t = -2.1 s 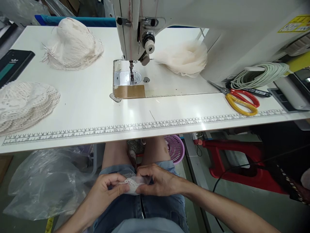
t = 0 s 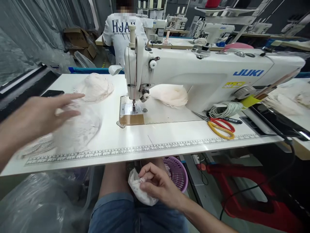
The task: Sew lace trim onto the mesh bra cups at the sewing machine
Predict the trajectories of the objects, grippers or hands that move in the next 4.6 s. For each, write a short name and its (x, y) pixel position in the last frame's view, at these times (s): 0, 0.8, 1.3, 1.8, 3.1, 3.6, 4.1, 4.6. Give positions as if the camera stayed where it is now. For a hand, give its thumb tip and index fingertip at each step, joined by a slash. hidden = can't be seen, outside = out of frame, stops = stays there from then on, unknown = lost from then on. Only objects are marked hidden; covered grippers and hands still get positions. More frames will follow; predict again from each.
white lace and mesh bra cup: (140, 190) (143, 203) (153, 203) (176, 211) (135, 208) (127, 204) (138, 195) (115, 150)
white lace and mesh bra cup: (77, 129) (87, 125) stops
left hand: (61, 107)/(66, 109) (146, 197)/(144, 204) (153, 198)/(149, 209) (181, 202)/(171, 208) (138, 194)/(139, 209) (128, 191)/(126, 207) (141, 188)/(141, 194) (133, 130)/(130, 133)
right hand: (141, 186)/(141, 178) (145, 192)/(144, 194) (150, 198)/(153, 192) (171, 194)/(172, 200) (143, 211)/(151, 210) (129, 220)/(141, 213) (140, 196)/(148, 196) (139, 140)/(141, 145)

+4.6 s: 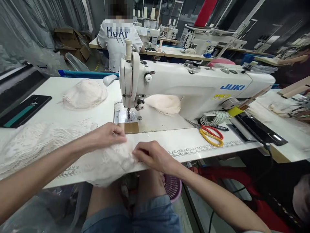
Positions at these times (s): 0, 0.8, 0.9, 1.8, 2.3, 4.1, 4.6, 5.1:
white lace and mesh bra cup: (109, 163) (119, 136) (120, 137) (122, 124) (124, 120) hidden (179, 228) hidden
white lace and mesh bra cup: (77, 131) (77, 131) (77, 131) (77, 131) (77, 131) (96, 151) (133, 205) (125, 199)
left hand: (128, 140)/(125, 143) (125, 117)/(127, 119) (124, 120)/(128, 122) (124, 115)/(126, 119) (128, 119)/(126, 127) (96, 128)/(89, 133) (121, 198)/(118, 206) (131, 195)/(127, 199)
right hand: (134, 151)/(136, 156) (139, 132)/(131, 130) (139, 131)/(131, 130) (130, 134)/(130, 122) (131, 132)/(129, 124) unknown

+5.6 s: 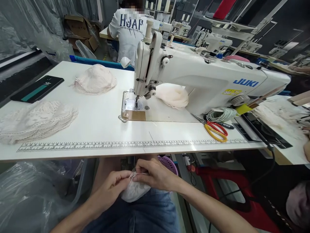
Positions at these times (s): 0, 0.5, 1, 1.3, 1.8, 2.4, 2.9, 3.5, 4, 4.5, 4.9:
white lace and mesh bra cup: (135, 188) (127, 197) (125, 199) (126, 197) (125, 202) (127, 194) (127, 194) (127, 197) (128, 197) (124, 198) (125, 199)
left hand: (135, 177)/(138, 185) (132, 193)/(134, 193) (130, 194)/(131, 199) (128, 194)/(121, 204) (126, 199)/(125, 209) (127, 199)/(124, 205) (126, 202)/(123, 204) (125, 200)/(122, 209) (124, 201)/(119, 211) (120, 202)/(117, 208) (116, 206)/(113, 214)
right hand: (133, 181)/(140, 177) (133, 182)/(135, 186) (131, 196)/(133, 189) (139, 187)/(134, 191) (131, 214)/(130, 200) (136, 203)/(135, 198) (135, 203)/(135, 199) (142, 200)/(137, 199) (140, 205)/(137, 201) (136, 210)/(131, 194) (137, 209)/(136, 205)

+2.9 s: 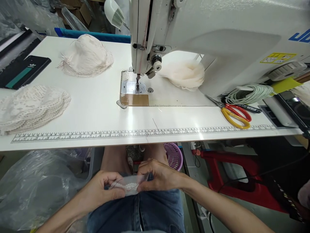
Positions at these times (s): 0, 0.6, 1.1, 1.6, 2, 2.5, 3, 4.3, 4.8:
white lace and mesh bra cup: (129, 185) (129, 188) (129, 187) (125, 189) (126, 189) (132, 196) (130, 190) (135, 194) (136, 194)
left hand: (129, 191)/(126, 191) (127, 189)/(126, 195) (126, 190)/(122, 197) (122, 191)/(120, 195) (118, 194)/(117, 200) (127, 198)/(126, 201) (130, 193)/(128, 192) (139, 193)/(137, 199) (138, 191)/(134, 200)
right hand: (138, 193)/(138, 188) (144, 190)/(140, 187) (142, 196)/(140, 189) (139, 198)/(134, 182) (140, 200)/(138, 193) (145, 208)/(144, 203) (137, 202)/(137, 195) (141, 205)/(143, 196) (139, 200)/(141, 193)

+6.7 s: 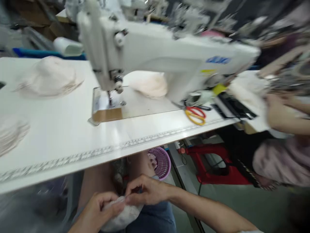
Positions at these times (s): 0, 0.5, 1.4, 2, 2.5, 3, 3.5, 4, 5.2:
white lace and mesh bra cup: (122, 214) (126, 205) (118, 222) (117, 221) (119, 223) (118, 224) stops
scissors with red and yellow handles: (193, 114) (191, 113) (153, 200) (151, 203) (151, 204) (150, 205) (147, 204) (144, 206) (144, 200)
left hand: (126, 202)/(120, 213) (132, 197)/(125, 208) (118, 217)/(115, 226) (118, 219)/(112, 232) (119, 221)/(113, 230) (118, 221)/(110, 230) (118, 219)/(109, 230) (117, 218)/(109, 231) (115, 225)/(113, 231)
right hand: (126, 206)/(129, 208) (194, 114)/(194, 113) (152, 215)/(148, 194) (149, 217)/(146, 197) (149, 223)/(148, 202) (151, 216)/(145, 201) (144, 221)/(146, 205) (140, 219)/(145, 204) (142, 225)/(139, 195)

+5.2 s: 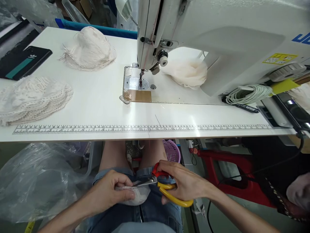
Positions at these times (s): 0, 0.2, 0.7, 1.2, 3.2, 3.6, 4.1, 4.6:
white lace and mesh bra cup: (136, 194) (137, 197) (137, 196) (137, 195) outside (91, 42) (85, 33) (92, 57)
scissors with red and yellow handles: (161, 183) (164, 186) (163, 188) (163, 187) (204, 112) (204, 112) (204, 112) hidden
left hand: (136, 194)/(133, 197) (137, 198)/(132, 202) (138, 197)/(130, 204) (137, 197)/(129, 203) outside/(9, 55) (103, 16)/(99, 14) (86, 38)/(87, 33) (82, 53)/(82, 47)
right hand: (160, 202)/(158, 177) (167, 204)/(160, 179) (166, 203)/(160, 181) (166, 195)/(163, 184) (149, 107)/(150, 114) (153, 107)/(153, 114) (82, 43)/(77, 51) (97, 42)/(97, 41)

